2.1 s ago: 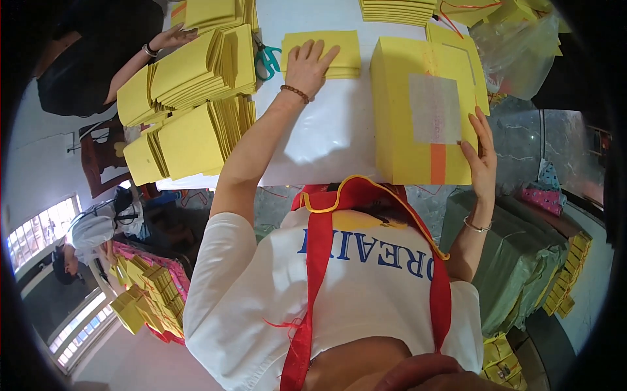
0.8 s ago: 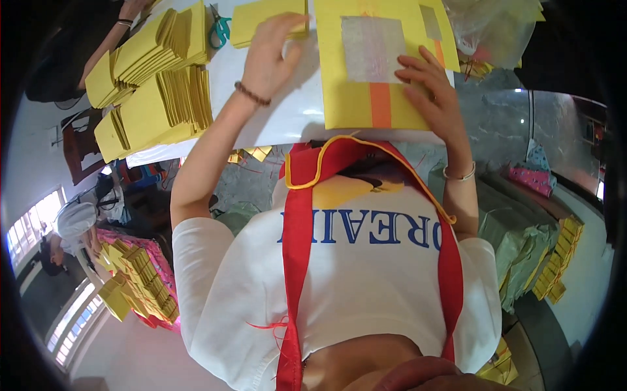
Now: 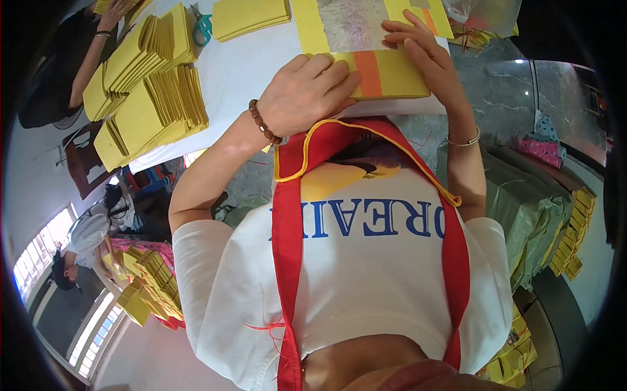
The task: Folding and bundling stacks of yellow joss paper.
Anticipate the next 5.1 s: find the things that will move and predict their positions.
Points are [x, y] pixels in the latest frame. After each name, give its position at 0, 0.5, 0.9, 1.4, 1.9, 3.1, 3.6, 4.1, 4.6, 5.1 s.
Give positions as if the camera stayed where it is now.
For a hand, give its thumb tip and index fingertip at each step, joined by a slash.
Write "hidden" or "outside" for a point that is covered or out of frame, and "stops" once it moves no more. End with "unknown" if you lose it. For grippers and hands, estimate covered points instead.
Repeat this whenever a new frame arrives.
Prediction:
yellow joss paper bunch with silver foil: [359, 34] [358, 24] [357, 20] [355, 22] [357, 25] [356, 18] [358, 25] [377, 53] [358, 28] [353, 21]
left hand: [339, 100]/[355, 76] [339, 76]/[342, 65] [338, 59]/[333, 56] [336, 62]/[335, 64] [340, 94]/[370, 76] [345, 73]/[355, 54] [318, 61]/[333, 36] [326, 69]/[326, 57] [320, 35]/[320, 28] [312, 37]/[286, 10]
right hand: [407, 43]/[388, 40] [436, 35]/[394, 46] [437, 45]/[395, 39] [402, 70]/[391, 53] [407, 63]/[396, 51] [402, 59]/[394, 43] [407, 63]/[401, 46] [406, 77]/[401, 61] [403, 49]/[400, 29] [404, 40]/[403, 30]

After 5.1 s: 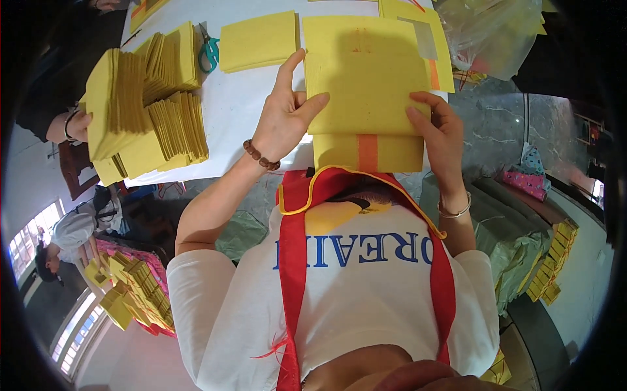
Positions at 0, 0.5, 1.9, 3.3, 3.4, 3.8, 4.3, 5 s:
yellow joss paper bunch with silver foil: [364, 82] [369, 86] [368, 93] [270, 32] [257, 38] [260, 38] [262, 35] [258, 39]
left hand: [323, 98]/[300, 59] [312, 83]/[302, 48] [372, 132]/[394, 105] [284, 62]/[282, 35] [274, 67]/[270, 40] [269, 67]/[268, 42] [271, 63]/[269, 38] [288, 58]/[294, 51]
right hand: [410, 110]/[410, 97] [408, 110]/[410, 96] [438, 104]/[430, 78] [429, 121]/[432, 99] [412, 114]/[416, 94] [412, 123]/[411, 102] [409, 119]/[408, 100] [421, 115]/[422, 97]

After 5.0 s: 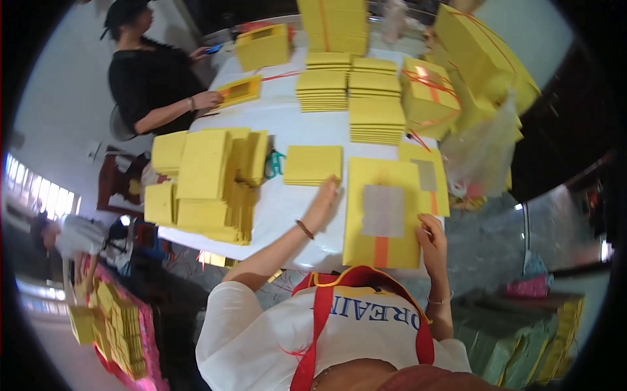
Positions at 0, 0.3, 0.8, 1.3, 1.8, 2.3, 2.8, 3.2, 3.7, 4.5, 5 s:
yellow joss paper bunch with silver foil: [383, 211] [383, 211] [383, 211] [383, 211] [383, 211] [383, 211] [381, 213] [380, 210] [380, 209] [381, 248] [381, 214]
left hand: [331, 184]/[334, 179] [339, 206]/[346, 200] [329, 202]/[338, 199] [335, 206]/[345, 207] [323, 199]/[331, 193] [361, 239]/[363, 223] [367, 255]/[371, 248] [366, 245]/[363, 242] [366, 240]/[363, 240] [348, 255]/[359, 246] [353, 223]/[345, 195]
right hand: [419, 231]/[420, 217] [419, 229]/[420, 213] [420, 227]/[419, 211] [421, 228]/[420, 212] [421, 228]/[421, 218] [408, 246]/[405, 237] [425, 229]/[407, 233] [429, 229]/[405, 230] [419, 234]/[409, 223] [404, 260]/[401, 246] [406, 229]/[407, 215]

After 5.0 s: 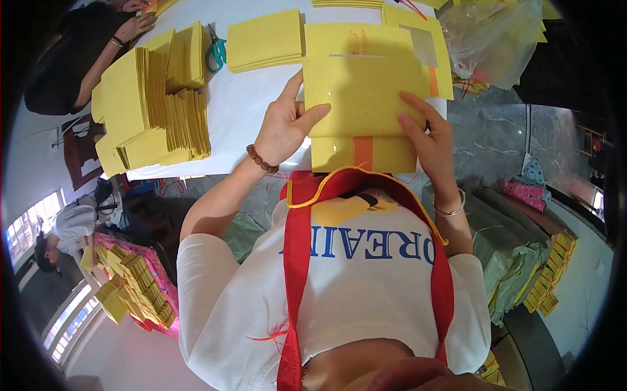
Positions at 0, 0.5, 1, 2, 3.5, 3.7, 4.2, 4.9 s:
yellow joss paper bunch with silver foil: [363, 96] [363, 95] [365, 95] [366, 95] [266, 34] [266, 36] [267, 39] [265, 41]
left hand: [324, 110]/[311, 73] [318, 103]/[301, 68] [380, 128]/[393, 90] [369, 138]/[378, 105] [265, 50]/[274, 32] [268, 52]/[275, 32] [280, 63]/[276, 39] [326, 125]/[321, 85]
right hand: [401, 118]/[402, 98] [401, 110]/[401, 95] [399, 110]/[400, 96] [411, 119]/[408, 91] [445, 104]/[434, 90] [442, 103]/[433, 91] [435, 110]/[435, 90] [413, 133]/[405, 117]

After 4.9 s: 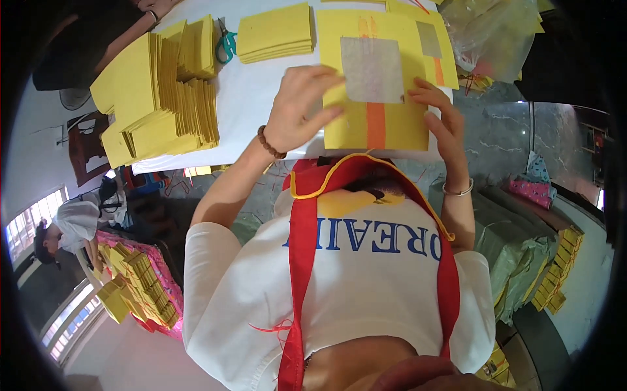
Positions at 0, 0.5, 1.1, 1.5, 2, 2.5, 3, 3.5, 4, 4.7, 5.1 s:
yellow joss paper bunch with silver foil: [372, 74] [372, 75] [373, 72] [372, 71] [372, 71] [373, 72] [374, 70] [378, 90] [373, 69] stops
left hand: [338, 104]/[332, 65] [352, 139]/[356, 130] [351, 122]/[347, 120] [351, 116]/[346, 119] [350, 115]/[347, 119] [350, 114]/[347, 120] [348, 122]/[352, 111] [325, 103]/[352, 92] [331, 88]/[335, 83] [327, 66]/[315, 28] [390, 116]/[398, 72]
right hand: [423, 114]/[414, 98] [427, 100]/[410, 98] [434, 94]/[409, 95] [450, 95]/[411, 91] [453, 97]/[412, 90] [434, 137]/[410, 93] [411, 114]/[407, 99] [410, 121]/[410, 101] [410, 87]/[411, 71] [404, 89]/[407, 72] [403, 92]/[411, 72]

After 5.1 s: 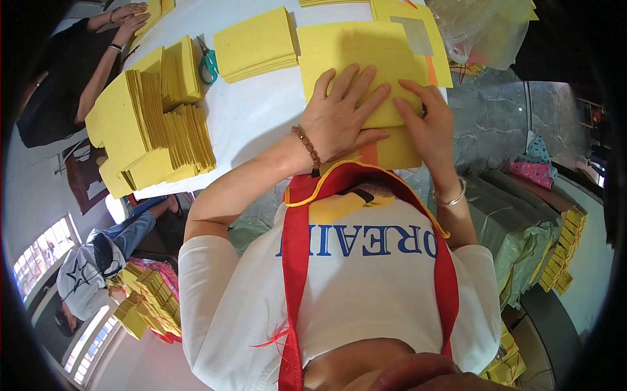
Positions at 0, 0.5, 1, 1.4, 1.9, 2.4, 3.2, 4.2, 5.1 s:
yellow joss paper bunch with silver foil: [364, 86] [361, 93] [362, 89] [237, 42] [253, 45] [255, 43] [252, 50] stops
left hand: [383, 134]/[388, 87] [378, 132]/[384, 89] [366, 110]/[378, 85] [239, 51]/[249, 30] [259, 68]/[269, 44] [263, 68]/[271, 40] [294, 99]/[297, 83] [335, 144]/[333, 141] [334, 132]/[335, 136]
right hand: [395, 108]/[402, 84] [380, 140]/[392, 96] [455, 102]/[435, 69] [442, 109]/[427, 86] [417, 114]/[413, 92] [419, 128]/[426, 103] [423, 113]/[418, 93] [422, 98]/[401, 99] [427, 116]/[405, 100]

